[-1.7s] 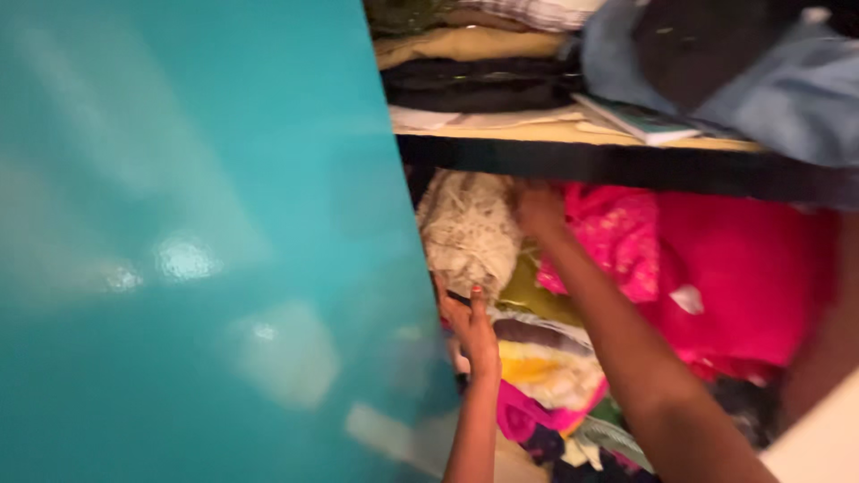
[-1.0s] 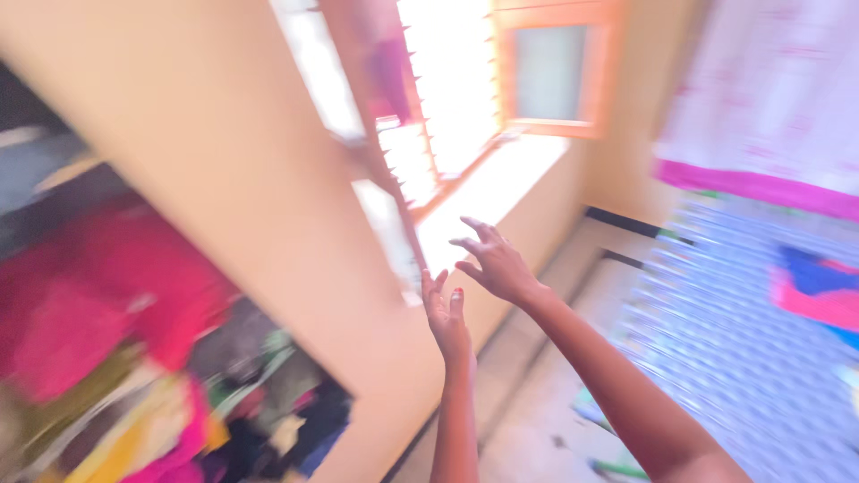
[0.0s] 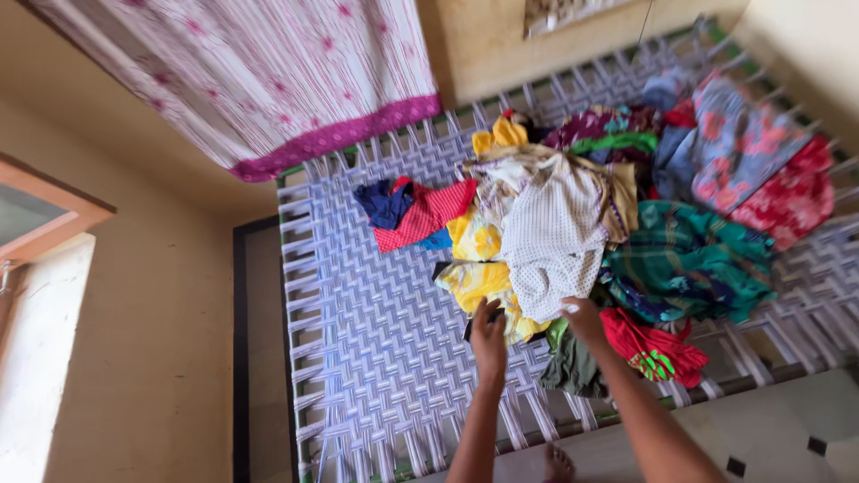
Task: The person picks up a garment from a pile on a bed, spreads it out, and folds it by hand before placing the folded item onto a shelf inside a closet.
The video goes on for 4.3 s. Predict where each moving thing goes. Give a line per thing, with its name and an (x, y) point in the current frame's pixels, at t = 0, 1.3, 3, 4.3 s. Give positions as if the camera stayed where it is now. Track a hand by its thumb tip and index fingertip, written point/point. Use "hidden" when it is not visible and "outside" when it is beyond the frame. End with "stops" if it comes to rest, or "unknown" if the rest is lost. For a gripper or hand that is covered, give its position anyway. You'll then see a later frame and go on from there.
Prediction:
white dotted saree with tan and purple border: (553, 231) (417, 232) (365, 240) (399, 283)
left hand: (503, 315)/(484, 295) (183, 225)/(206, 223) (279, 175)/(244, 107) outside
right hand: (554, 305)/(558, 294) (401, 199)/(405, 173) (379, 194)/(375, 195) (601, 142)/(604, 136)

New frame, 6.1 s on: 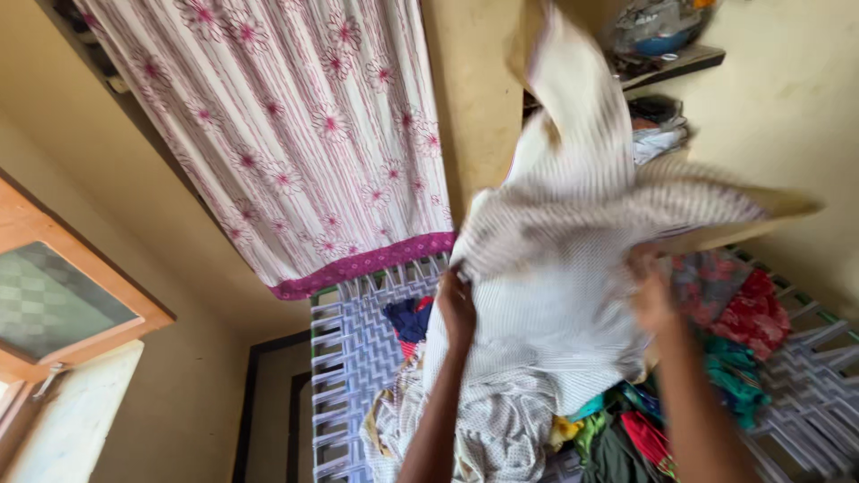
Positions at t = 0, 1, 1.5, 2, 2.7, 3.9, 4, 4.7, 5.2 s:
white dotted saree with tan and purple border: (550, 282) (528, 391) (534, 388) (543, 391) (542, 371) (530, 406) (531, 406) (535, 392) (522, 413)
left hand: (462, 282)/(460, 274) (509, 350)/(517, 358) (561, 389)/(559, 385) (519, 331)/(522, 324) (545, 271)/(545, 256) (533, 312)/(536, 304) (528, 311)/(526, 302) (473, 329)/(467, 330) (472, 326)/(468, 330)
right hand: (637, 275)/(633, 257) (658, 307)/(643, 297) (665, 321)/(650, 310) (687, 326)/(672, 311) (644, 331)/(633, 320) (539, 319)/(535, 298) (546, 315)/(544, 301) (640, 241)/(638, 236) (613, 273)/(605, 271)

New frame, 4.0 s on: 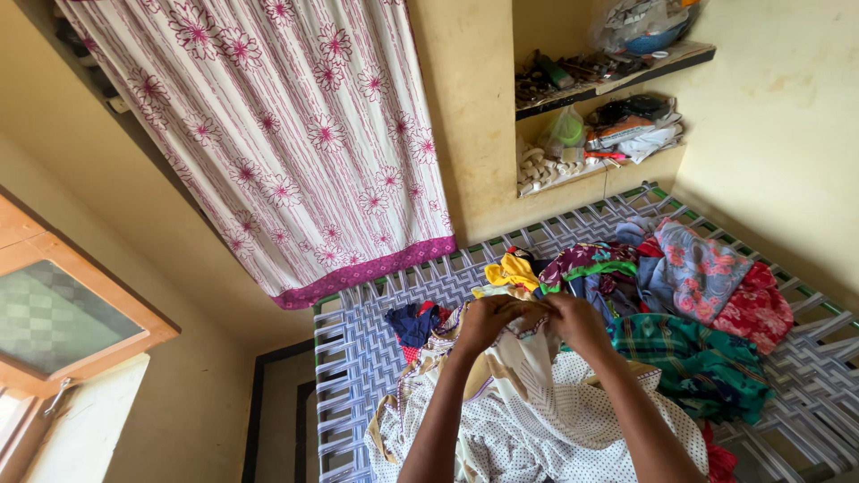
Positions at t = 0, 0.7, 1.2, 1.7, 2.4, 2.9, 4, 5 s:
white dotted saree with tan and purple border: (530, 407) (534, 393) (523, 415) (514, 415) (542, 399) (512, 415) (516, 413) (541, 399)
left hand: (523, 311)/(522, 303) (471, 332)/(466, 333) (471, 328)/(468, 333) (519, 317)/(518, 318) (465, 312)/(464, 316) (525, 311)/(525, 313) (510, 317)/(511, 317) (439, 351)/(434, 356)
right hand: (543, 315)/(540, 301) (631, 238)/(630, 233) (610, 270)/(601, 269) (534, 319)/(530, 316) (633, 269)/(631, 270) (536, 319)/(532, 299) (539, 328)/(536, 322) (696, 274)/(695, 273)

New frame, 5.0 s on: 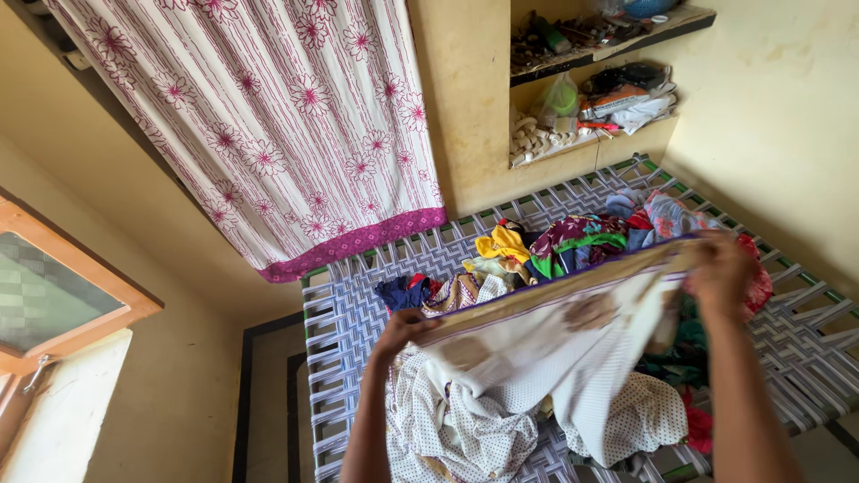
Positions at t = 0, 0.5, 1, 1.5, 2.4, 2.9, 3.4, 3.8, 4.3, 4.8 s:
white dotted saree with tan and purple border: (537, 369) (518, 386) (523, 386) (547, 370) (521, 382) (525, 389) (547, 367) (520, 377) (519, 378) (538, 358)
left hand: (435, 324)/(429, 328) (528, 305)/(526, 307) (524, 313)/(515, 314) (435, 305)/(435, 310) (531, 311)/(528, 299) (517, 313)/(505, 313) (449, 303)/(443, 305) (524, 292)/(523, 293) (496, 315)/(485, 320) (450, 315)/(447, 309)
right hand: (694, 245)/(694, 244) (543, 311)/(541, 304) (563, 305)/(557, 294) (701, 258)/(704, 256) (544, 313)/(536, 298) (579, 297)/(571, 290) (682, 262)/(689, 254) (542, 299)/(540, 289) (603, 275)/(604, 265) (665, 274)/(667, 266)

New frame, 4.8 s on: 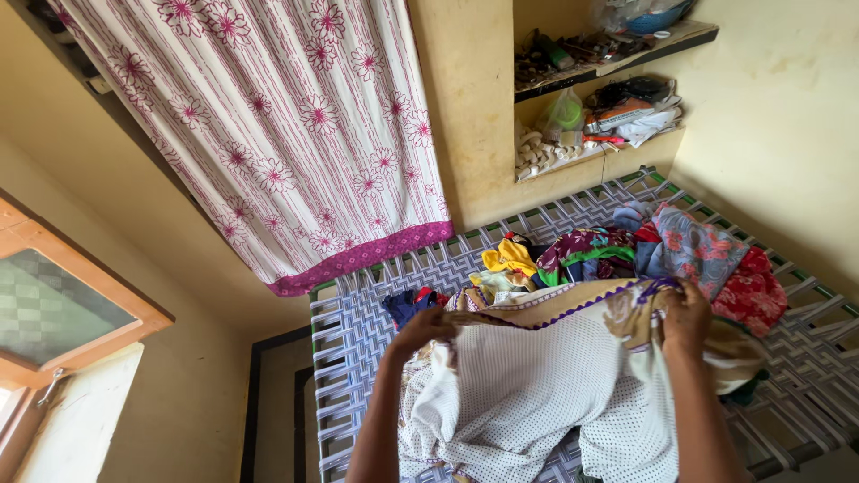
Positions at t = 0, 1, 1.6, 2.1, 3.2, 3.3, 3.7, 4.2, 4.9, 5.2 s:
white dotted saree with tan and purple border: (544, 376) (523, 404) (526, 410) (529, 397) (539, 385) (539, 384) (558, 375) (537, 398) (542, 373) (560, 375)
left hand: (455, 331)/(452, 325) (516, 327)/(511, 325) (534, 328)/(527, 323) (489, 351)/(479, 344) (516, 379)/(507, 370) (509, 380)/(501, 368) (456, 356)/(456, 358) (532, 313)/(531, 317) (450, 310)/(444, 309) (429, 306)/(432, 307)
right hand: (671, 290)/(673, 282) (569, 337)/(560, 326) (545, 327)/(540, 315) (599, 286)/(599, 276) (591, 271)/(588, 257) (604, 267)/(602, 253) (684, 257)/(684, 249) (547, 322)/(541, 308) (650, 269)/(649, 254) (667, 269)/(667, 255)

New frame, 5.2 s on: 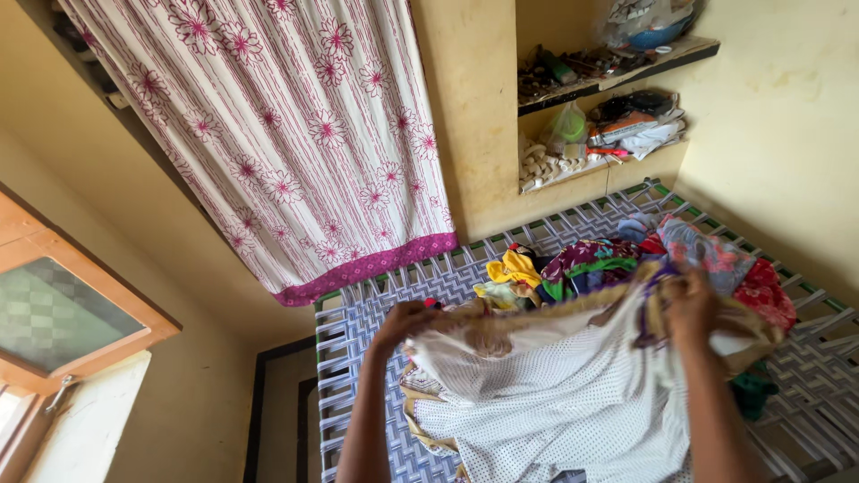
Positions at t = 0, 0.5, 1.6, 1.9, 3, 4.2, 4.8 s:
white dotted saree with tan and purple border: (564, 386) (544, 409) (585, 388) (571, 380) (495, 384) (492, 380) (500, 378)
left hand: (433, 316)/(436, 317) (525, 328)/(527, 328) (469, 358)/(464, 348) (460, 357)/(458, 355) (451, 446)/(447, 447) (495, 446)/(479, 441) (439, 420)/(434, 418)
right hand: (670, 280)/(670, 267) (544, 335)/(536, 323) (683, 259)/(689, 241) (700, 264)/(703, 246) (450, 386)/(446, 376) (504, 449)/(497, 441) (619, 324)/(619, 325)

